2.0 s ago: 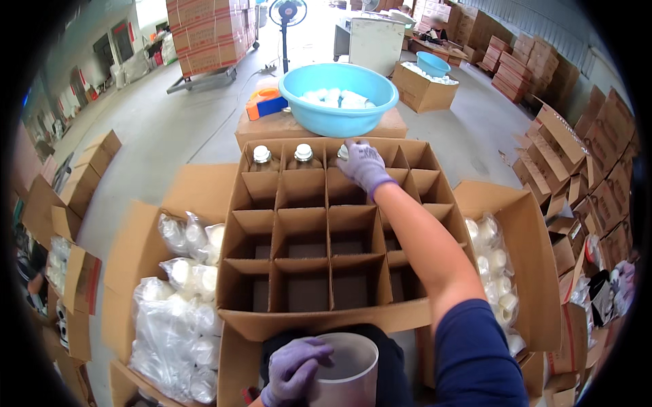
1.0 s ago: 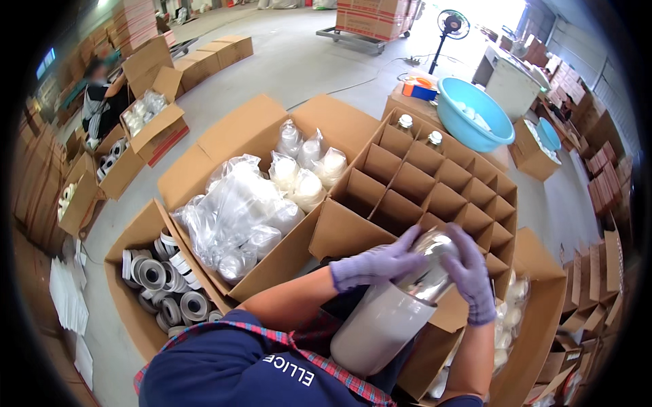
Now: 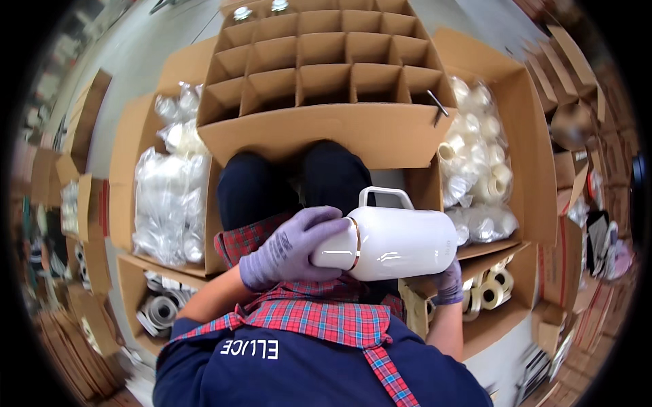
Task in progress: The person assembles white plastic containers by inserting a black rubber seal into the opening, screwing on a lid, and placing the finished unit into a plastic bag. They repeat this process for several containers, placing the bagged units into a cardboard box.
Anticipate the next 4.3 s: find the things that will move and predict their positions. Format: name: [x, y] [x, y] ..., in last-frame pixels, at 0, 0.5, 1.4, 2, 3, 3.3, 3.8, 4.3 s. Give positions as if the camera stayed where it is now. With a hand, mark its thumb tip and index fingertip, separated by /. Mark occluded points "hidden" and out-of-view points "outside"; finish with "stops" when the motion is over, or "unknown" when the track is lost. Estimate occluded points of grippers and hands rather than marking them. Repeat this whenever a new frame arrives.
white thermos jug body with handle: [402, 244] [393, 239] [425, 227] [391, 223] [347, 197] [338, 207] [282, 234] [309, 219]
white thermos cup cap: [334, 245] [306, 270] [327, 261] [309, 228] [338, 263] [336, 272] [305, 281] [319, 282]
grey threaded thermos base ring: hidden hidden hidden hidden [219, 305] [233, 303] [214, 233] hidden
left hand: [330, 265]/[337, 219] [324, 291]/[314, 221] [315, 279]/[317, 218] [289, 206]/[300, 194] [216, 313]/[202, 313] [221, 302]/[215, 300] [202, 252]/[178, 243] [273, 250]/[260, 239]
right hand: [432, 255]/[427, 238] [417, 246]/[415, 231] [439, 227]/[441, 206] [451, 215]/[455, 197] [355, 147]/[361, 148] [336, 161]/[340, 153] [260, 237]/[226, 209] [372, 161]/[367, 123]

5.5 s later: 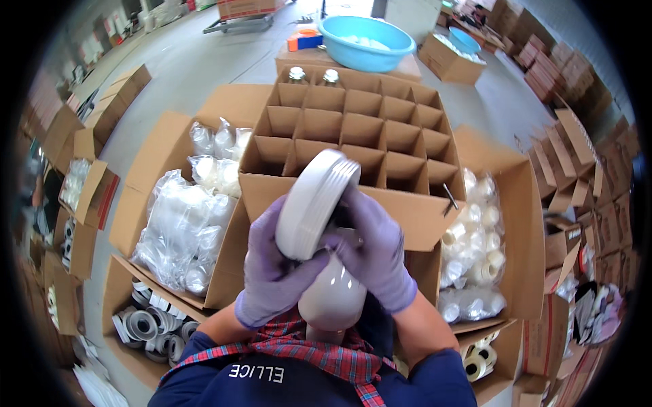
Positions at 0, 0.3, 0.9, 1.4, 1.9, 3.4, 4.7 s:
white thermos jug body with handle: [332, 290] [332, 290] [332, 272] [331, 274] [326, 272] [337, 328] [346, 327]
grey threaded thermos base ring: [317, 203] [347, 182] [344, 214] [341, 219] [337, 217] [349, 324] [385, 331]
metal T-shaped wrench: [449, 198] [449, 198] [449, 198] [449, 198] [449, 198] [380, 341] [416, 332]
left hand: [324, 255]/[296, 197] [323, 216]/[330, 165] [310, 223]/[331, 211] [293, 201]/[304, 194] [299, 206]/[312, 195] [328, 273]/[336, 278] [318, 317]/[306, 298]
right hand: [332, 222]/[337, 189] [413, 185]/[404, 171] [376, 237]/[357, 215] [371, 259]/[370, 217] [364, 238]/[371, 198] [405, 335]/[403, 321] [424, 334]/[421, 327]

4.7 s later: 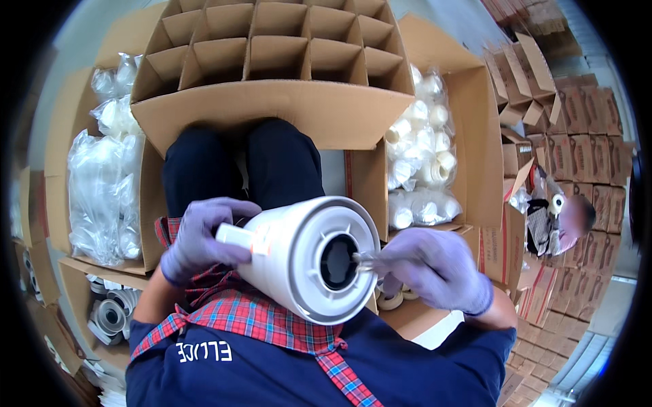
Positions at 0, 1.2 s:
grey threaded thermos base ring: [336, 260] [343, 249]
metal T-shaped wrench: [375, 263] [361, 261]
left hand: [252, 260]/[234, 236] [255, 280]/[234, 256]
right hand: [388, 274]/[383, 264] [376, 261]/[377, 248]

